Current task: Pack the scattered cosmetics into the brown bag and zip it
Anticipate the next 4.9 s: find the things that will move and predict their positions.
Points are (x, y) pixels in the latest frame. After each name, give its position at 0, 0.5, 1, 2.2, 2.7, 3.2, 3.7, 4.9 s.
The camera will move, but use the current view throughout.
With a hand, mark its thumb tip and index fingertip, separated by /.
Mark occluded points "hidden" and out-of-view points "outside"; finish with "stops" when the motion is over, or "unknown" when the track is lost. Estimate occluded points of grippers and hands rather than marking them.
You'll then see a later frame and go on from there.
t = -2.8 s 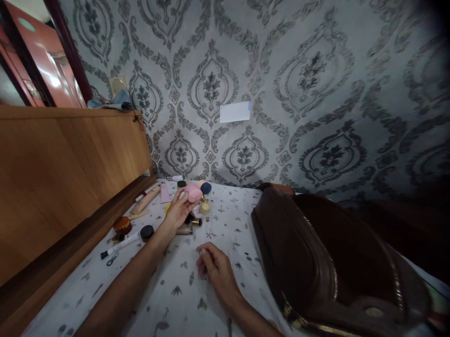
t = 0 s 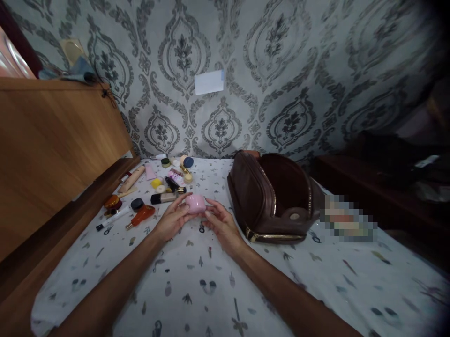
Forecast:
round pink jar: (195, 204) (196, 205) (198, 207) (200, 209) (199, 210) (213, 223) (287, 210) hidden
left hand: (189, 205)/(192, 193) (192, 209)/(192, 194) (197, 211)/(193, 194) (198, 216)/(199, 206) (196, 217)/(197, 209) (212, 239)/(207, 215) (226, 231)/(226, 217) (273, 226)/(288, 213)
right hand: (205, 212)/(206, 201) (203, 213)/(204, 202) (202, 213)/(204, 202) (203, 211)/(198, 217) (204, 212)/(203, 205) (209, 235)/(211, 211) (282, 227)/(290, 192) unknown

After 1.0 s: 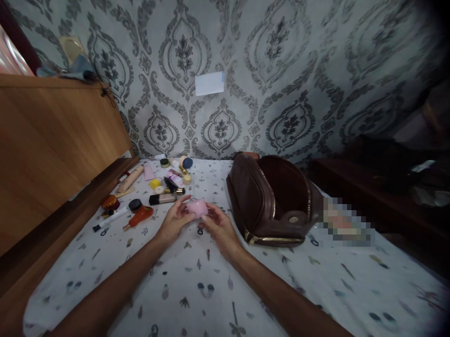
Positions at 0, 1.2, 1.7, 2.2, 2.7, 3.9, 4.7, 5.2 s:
round pink jar: (197, 209) (199, 211) (198, 212) (212, 225) (287, 214) hidden hidden (279, 212)
left hand: (196, 213)/(192, 195) (196, 218)/(198, 207) (195, 219)/(196, 211) (210, 242)/(206, 217) (225, 234)/(225, 219) (272, 229)/(288, 216) (279, 243)/(292, 234) (263, 267)/(261, 267)
right hand: (201, 215)/(203, 204) (202, 213)/(197, 219) (203, 214)/(202, 207) (208, 238)/(210, 213) (282, 231)/(291, 196) unknown

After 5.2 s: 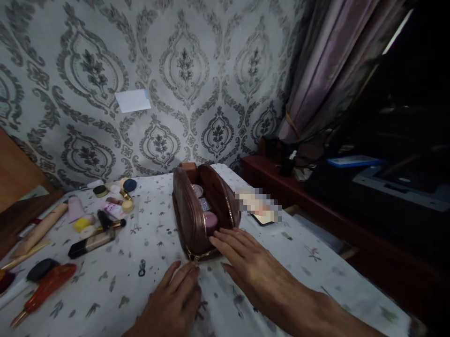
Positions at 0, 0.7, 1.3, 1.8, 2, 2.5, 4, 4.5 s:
orange bottle with gold cap: (48, 287) (48, 287) (48, 287) (48, 287) (48, 287) hidden (94, 252) (111, 258)
left hand: (197, 292)/(198, 291) (161, 291)/(166, 278) (126, 262)/(135, 255) (127, 264)/(137, 254) (119, 259)/(129, 252) (60, 264)/(59, 260) (81, 270)/(89, 242) (100, 282)/(100, 254)
right hand: (230, 261)/(207, 243) (147, 317)/(126, 329) (111, 277)/(119, 277) (110, 281)/(119, 281) (110, 282)/(119, 280) (111, 280)/(117, 282) (112, 275)/(119, 265) (123, 258)/(128, 260)

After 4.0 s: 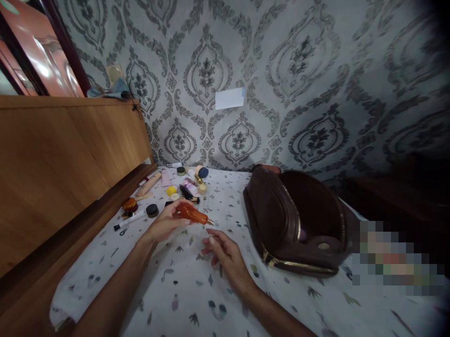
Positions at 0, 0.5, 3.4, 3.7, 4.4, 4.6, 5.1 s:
orange bottle with gold cap: (191, 213) (201, 223) (222, 232) (225, 240) (305, 239) (353, 226) (345, 220)
left hand: (193, 221)/(192, 205) (204, 235)/(198, 216) unknown
right hand: (210, 235)/(205, 231) (220, 227)/(215, 231) (232, 226)/(231, 227) (243, 229)/(241, 236) (323, 226)/(336, 239) (366, 201)/(379, 216) (337, 201)/(352, 203)

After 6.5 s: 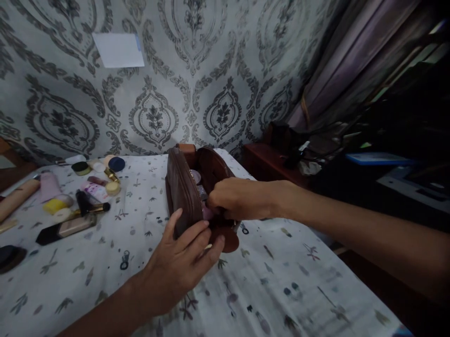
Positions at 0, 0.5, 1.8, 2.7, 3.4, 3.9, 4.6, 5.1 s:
foundation bottle with black cap: (67, 228) (67, 228) (67, 228) (79, 223) (80, 236) stops
small yellow jar: (57, 204) (57, 204) (57, 204) (57, 204) (57, 204) (34, 210) (22, 227) (22, 227)
left hand: (207, 250)/(222, 238) (205, 249)/(221, 237) (187, 275)/(202, 259) (66, 236)/(70, 222) (50, 210)/(47, 210) (39, 211)/(39, 204) (77, 207)/(90, 200) (100, 192)/(105, 184)
right hand: (226, 209)/(222, 214) (221, 205)/(217, 216) (221, 189)/(206, 173) (93, 265)/(82, 268) (90, 272)/(84, 278) (91, 271)/(84, 279) (94, 270)/(85, 280) (97, 270)/(85, 280)

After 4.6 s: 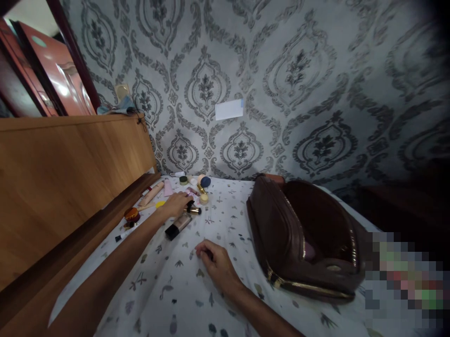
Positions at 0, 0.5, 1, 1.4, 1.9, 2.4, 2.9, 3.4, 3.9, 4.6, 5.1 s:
peach jar with navy lid: (204, 182) (204, 182) (204, 182) (208, 181) (208, 182) (210, 183) (215, 183) (219, 192) (201, 212) (207, 226) (208, 230)
left hand: (186, 206)/(192, 203) (200, 199)/(202, 195) (211, 199)/(208, 196) (207, 187)/(214, 182) (207, 184)/(212, 179) (208, 185)/(214, 179) (217, 188)/(218, 178) (223, 191)/(221, 186) (200, 207)/(203, 204) (209, 237)/(203, 215) (211, 244)/(206, 215)
right hand: (202, 252)/(196, 255) (203, 253)/(196, 255) (203, 253)/(196, 256) (204, 256)/(195, 255) (201, 258)/(192, 252) (204, 256)/(194, 252) (205, 256)/(196, 255) (203, 252)/(197, 255) (208, 236)/(210, 223) (210, 231)/(205, 229) (217, 224)/(208, 227)

